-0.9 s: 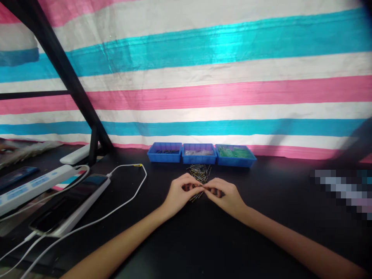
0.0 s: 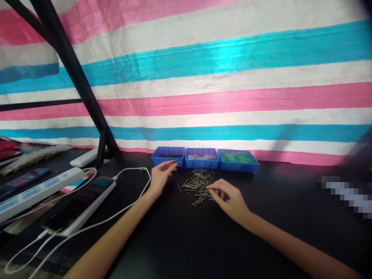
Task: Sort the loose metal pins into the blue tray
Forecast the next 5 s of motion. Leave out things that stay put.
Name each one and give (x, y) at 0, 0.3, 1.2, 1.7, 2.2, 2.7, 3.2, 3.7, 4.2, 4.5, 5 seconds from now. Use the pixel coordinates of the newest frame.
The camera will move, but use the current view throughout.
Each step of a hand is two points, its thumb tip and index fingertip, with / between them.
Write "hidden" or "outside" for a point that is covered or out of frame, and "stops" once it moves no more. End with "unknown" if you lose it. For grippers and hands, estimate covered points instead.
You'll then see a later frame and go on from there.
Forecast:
small bunch of metal pins: (174, 165) (163, 157) hidden hidden hidden hidden hidden hidden hidden hidden hidden
left hand: (178, 165)/(176, 163) (164, 157)/(162, 152) (192, 196)/(185, 195) (204, 209)/(203, 198) (199, 195)/(203, 194) (207, 202)/(205, 196) (206, 200)/(206, 198) (202, 197)/(201, 197) (200, 191)/(201, 190) (200, 191)/(200, 191) (203, 197)/(204, 197)
right hand: (212, 191)/(207, 190) (211, 195)/(206, 192) (210, 198)/(206, 190) (210, 195)/(208, 186) (211, 194)/(208, 192) (211, 195)/(208, 189) (209, 203)/(203, 196) (206, 200)/(205, 198) (208, 198)/(207, 197) (213, 190)/(209, 188) (214, 186)/(212, 185)

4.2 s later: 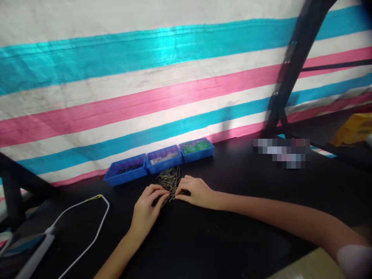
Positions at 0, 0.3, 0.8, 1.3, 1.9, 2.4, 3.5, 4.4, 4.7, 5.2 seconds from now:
small bunch of metal pins: (170, 194) (169, 194) (171, 198) (174, 196) (173, 192) (174, 194) (118, 177) hidden hidden hidden
left hand: (167, 196)/(169, 194) (168, 196)/(168, 195) (172, 199)/(173, 199) (175, 201)/(174, 197) (171, 197)/(173, 195) (172, 196)/(173, 195) (117, 177)/(117, 174) (135, 180)/(138, 174) (165, 210)/(159, 205) (165, 200)/(164, 197)
right hand: (177, 198)/(177, 197) (179, 188)/(176, 188) (178, 185)/(178, 184) (177, 195)/(175, 193) (177, 191)/(176, 190) (177, 201)/(176, 199) (177, 188)/(177, 190) (178, 196)/(179, 183) (180, 199)/(178, 184) (181, 193)/(177, 189)

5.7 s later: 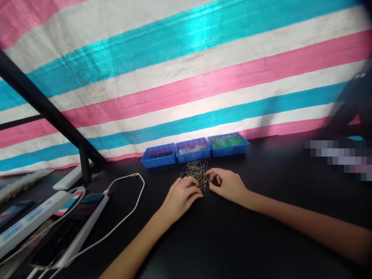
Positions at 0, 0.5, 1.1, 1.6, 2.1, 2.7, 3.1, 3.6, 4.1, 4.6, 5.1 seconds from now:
small bunch of metal pins: hidden hidden (200, 183) (200, 184) (200, 183) (202, 180) (202, 186) (198, 177) (153, 158) hidden hidden
left hand: (202, 195)/(203, 196) (206, 199)/(203, 198) (199, 187)/(198, 188) (199, 186)/(198, 185) (199, 186)/(199, 183) (198, 185)/(198, 182) (204, 192)/(206, 190) (195, 180)/(195, 177) (154, 160)/(152, 156) (152, 158)/(155, 153) (197, 195)/(195, 188)
right hand: (212, 184)/(207, 177) (213, 180)/(208, 174) (208, 177)/(203, 174) (204, 189)/(199, 184) (204, 191)/(200, 188) (206, 181)/(204, 184) (205, 185)/(202, 186) (205, 181)/(201, 180) (205, 181)/(201, 178) (205, 180)/(202, 178) (204, 194)/(201, 180)

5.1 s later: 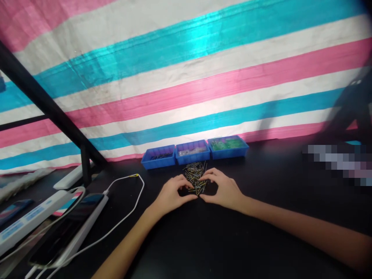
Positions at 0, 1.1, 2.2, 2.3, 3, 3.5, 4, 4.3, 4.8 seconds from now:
small bunch of metal pins: hidden (197, 188) (198, 186) (198, 186) (200, 185) (200, 187) (184, 171) (156, 160) hidden
left hand: (196, 197)/(194, 190) (195, 191)/(192, 191) (198, 189)/(196, 186) (199, 190)/(197, 186) (197, 187)/(197, 186) (200, 188)/(199, 188) (184, 174)/(183, 171) (157, 162)/(155, 159) (171, 168)/(167, 155)
right hand: (203, 196)/(201, 182) (206, 188)/(201, 185) (203, 188)/(202, 188) (203, 187)/(202, 187) (203, 184)/(204, 185) (203, 194)/(201, 193) (206, 180)/(205, 182) stops

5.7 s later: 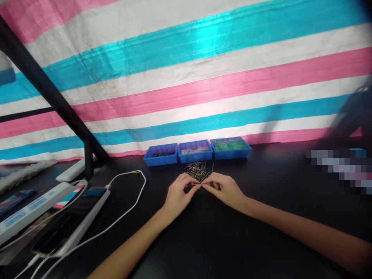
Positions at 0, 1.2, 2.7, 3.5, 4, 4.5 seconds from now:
left hand: (199, 185)/(199, 184) (201, 186)/(200, 185) (174, 165)/(176, 166) (196, 189)/(199, 188) stops
right hand: (205, 186)/(203, 187) (207, 181)/(207, 184) (205, 184)/(204, 172) (205, 183)/(204, 169) (204, 184)/(205, 170) (204, 187)/(202, 172)

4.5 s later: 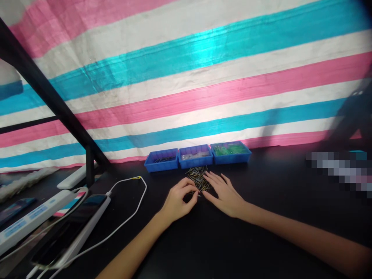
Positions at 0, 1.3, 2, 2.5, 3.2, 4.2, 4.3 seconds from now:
left hand: (196, 194)/(199, 194) (197, 194)/(201, 195) (198, 195)/(201, 197) (199, 197)/(200, 200) (199, 197)/(203, 198) (200, 194)/(200, 186) (201, 194)/(201, 190)
right hand: (205, 193)/(202, 177) (212, 184)/(205, 180) (209, 187)/(207, 184) (209, 187)/(208, 184) (213, 187)/(207, 184) (207, 191)/(205, 192) (207, 192)/(205, 194)

